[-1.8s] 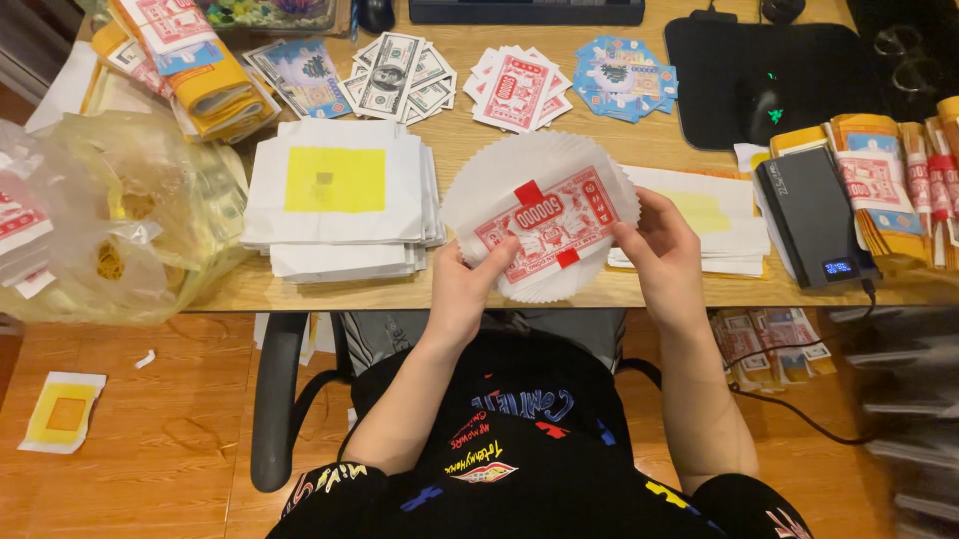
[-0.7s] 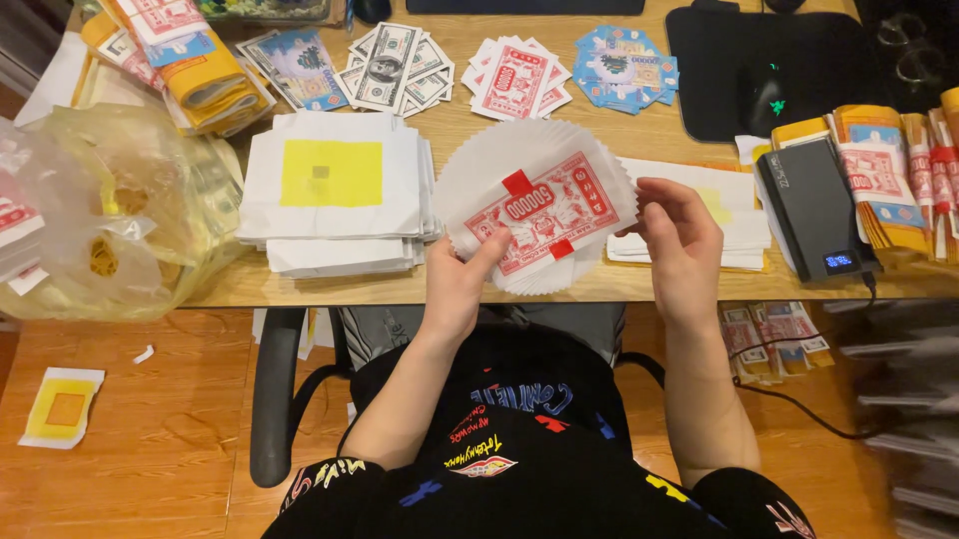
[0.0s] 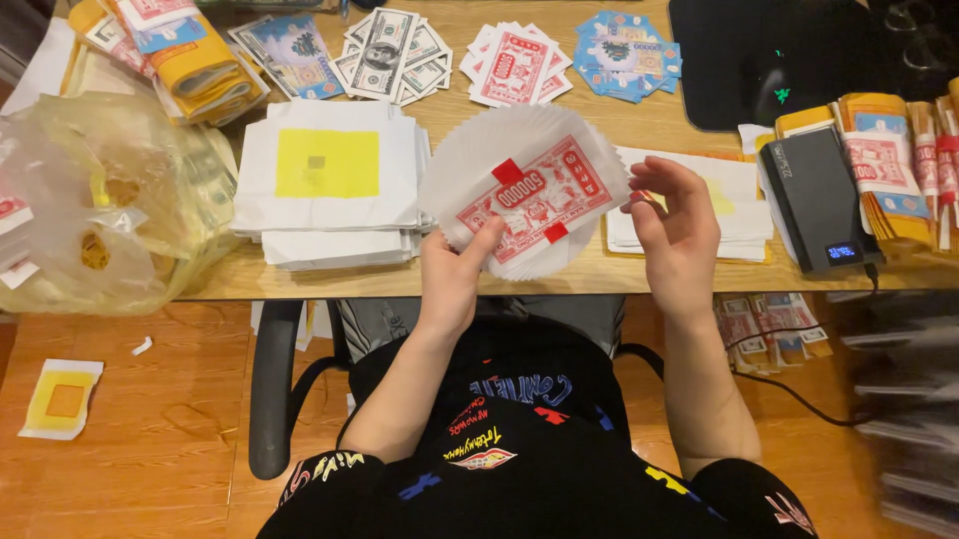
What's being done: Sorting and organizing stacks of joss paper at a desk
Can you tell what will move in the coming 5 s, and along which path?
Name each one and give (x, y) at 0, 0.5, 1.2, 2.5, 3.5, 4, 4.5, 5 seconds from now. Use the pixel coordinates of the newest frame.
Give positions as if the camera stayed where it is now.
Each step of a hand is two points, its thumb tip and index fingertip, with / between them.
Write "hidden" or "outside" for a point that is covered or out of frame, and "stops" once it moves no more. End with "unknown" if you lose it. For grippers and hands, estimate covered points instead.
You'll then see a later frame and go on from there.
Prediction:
fanned stack of red joss notes: (523, 193) (532, 202) (535, 205) (527, 248) (528, 234) stops
red joss notes with red band: (532, 202) (546, 213) (542, 212) (536, 247) (541, 226) (547, 218) (546, 205) (524, 208)
left hand: (505, 216)/(500, 210) (509, 231)/(510, 228) (509, 233)/(510, 225) (522, 254)/(506, 236) (542, 224)/(528, 222) (514, 186)/(512, 180) (503, 194)/(506, 156) (507, 204)/(514, 188)
right hand: (636, 201)/(653, 160) (593, 172)/(611, 114) (576, 165)/(584, 119) (573, 229)/(579, 210) (554, 221)/(560, 199) (563, 214)/(571, 196) (566, 206)/(574, 188) (549, 213)/(557, 182)

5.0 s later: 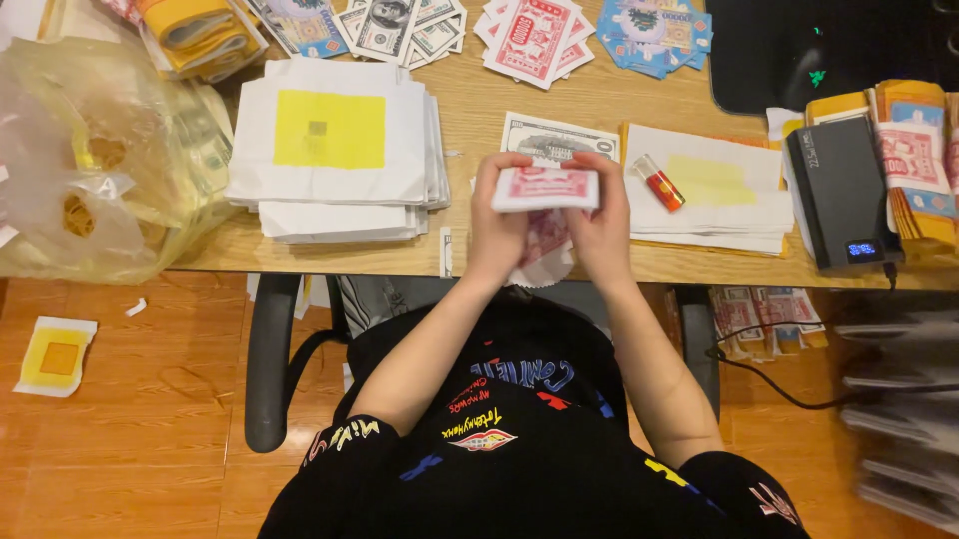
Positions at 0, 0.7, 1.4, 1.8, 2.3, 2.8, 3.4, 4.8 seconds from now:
red joss notes with red band: (545, 189) (529, 16) (545, 48) stops
small batch of red joss notes: hidden (558, 211) (558, 211) (558, 211) (559, 202) (559, 204) (559, 205) (522, 166)
left hand: (520, 181)/(528, 163) (538, 215)/(545, 213) (546, 236)/(541, 237) (548, 236)/(542, 236) (538, 234)/(549, 203) (541, 235)/(550, 203) (539, 228)/(536, 175) (511, 180)/(512, 160)
right hand: (563, 192)/(574, 159) (587, 32)/(588, 33) (601, 158)/(568, 145) (593, 163)/(563, 159) (572, 169)/(562, 179) (566, 170)/(550, 153) (563, 166)/(563, 165) (563, 197)/(573, 171)

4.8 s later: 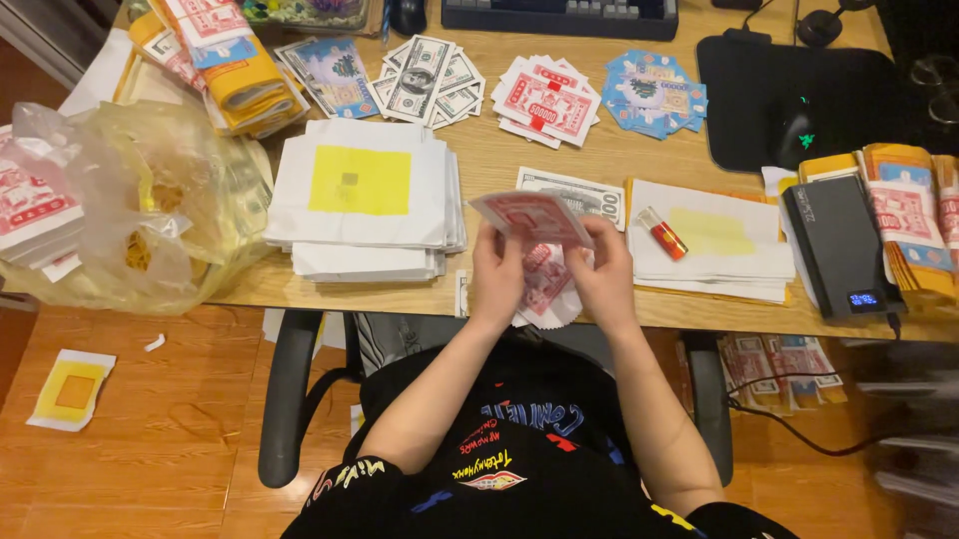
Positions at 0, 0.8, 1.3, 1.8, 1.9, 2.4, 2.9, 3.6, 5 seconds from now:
small batch of red joss notes: (533, 217) (550, 176) (552, 93) (536, 108) stops
small batch of red joss notes: hidden (546, 252) (546, 252) (546, 252) (546, 252) (546, 252) (546, 252) (550, 241) (552, 222)
left hand: (523, 229)/(523, 211) (485, 228)/(481, 216) (499, 240)/(502, 232) (519, 254)/(524, 256) (541, 271)/(533, 280) (554, 289)/(539, 290) (554, 290)/(539, 289) (555, 289)/(552, 242) (518, 217)/(522, 219)
right hand: (571, 245)/(580, 221) (607, 189)/(611, 186) (587, 122)/(590, 123) (599, 114)/(612, 114) (605, 124)/(603, 126) (579, 210)/(544, 196) (562, 215)/(538, 207) (554, 211)/(525, 198) (572, 213)/(585, 166)

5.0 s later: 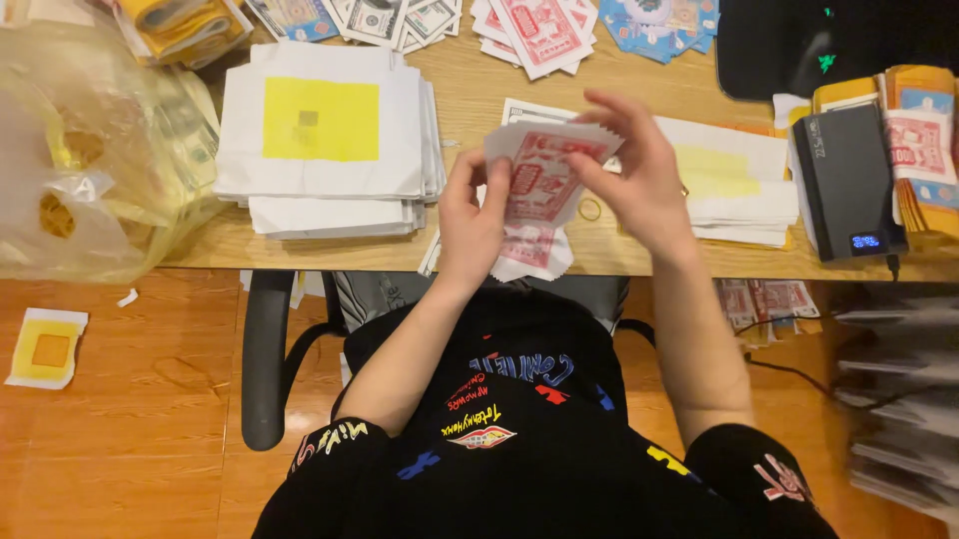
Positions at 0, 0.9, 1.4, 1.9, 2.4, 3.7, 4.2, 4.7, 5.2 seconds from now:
small batch of red joss notes: (548, 174) (502, 236) (559, 99) (537, 17) (526, 26) stops
small batch of red joss notes: hidden hidden (536, 205) (536, 205) (536, 205) (536, 205) (537, 198) (538, 198) (529, 184)
left hand: (505, 163)/(510, 165) (485, 183)/(497, 208) (483, 200)/(491, 178) (509, 220)/(534, 215) (536, 234)/(533, 240) stops
right hand: (568, 157)/(584, 100) (578, 168)/(531, 175) (604, 81)/(604, 81) outside (543, 106)/(521, 110) (520, 151)/(491, 145) (521, 151)/(492, 151) (522, 153)/(496, 154) (506, 175)/(505, 154)

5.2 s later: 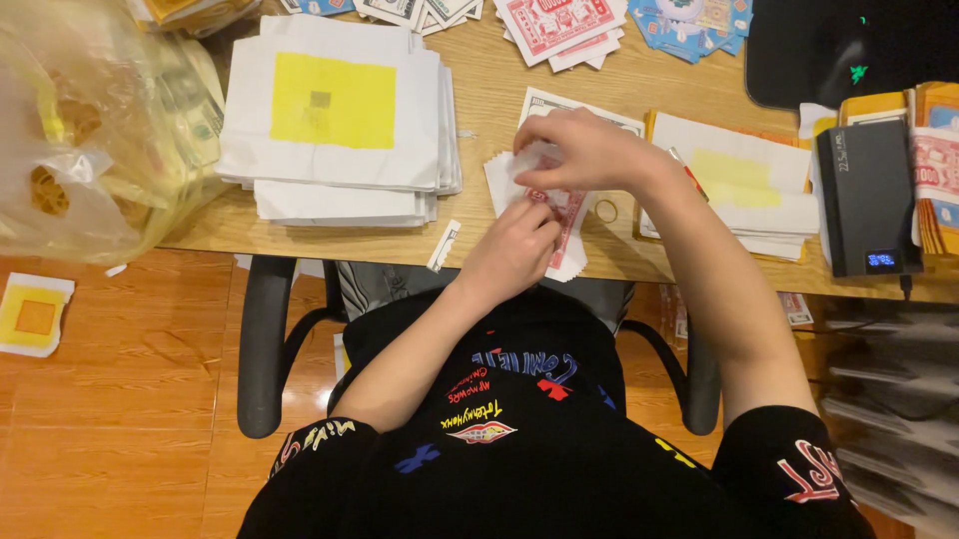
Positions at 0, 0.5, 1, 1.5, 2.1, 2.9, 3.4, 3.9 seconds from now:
small batch of red joss notes: (548, 187) (559, 175) (557, 183) (531, 237) (615, 31) (567, 13) (555, 15) (555, 15)
left hand: (551, 237)/(547, 243) (546, 199)/(542, 152) (530, 192)/(540, 173) (543, 207)/(528, 214) (499, 180)/(483, 122) (526, 200)/(535, 168) (553, 245)/(545, 249) (560, 260)/(544, 260)
right hand: (525, 176)/(525, 154) (583, 185)/(555, 123) (571, 194)/(580, 147) (601, 170)/(572, 154) (633, 87)/(626, 70) (550, 45)/(572, 31) (598, 58)/(595, 70) (505, 189)/(517, 156)

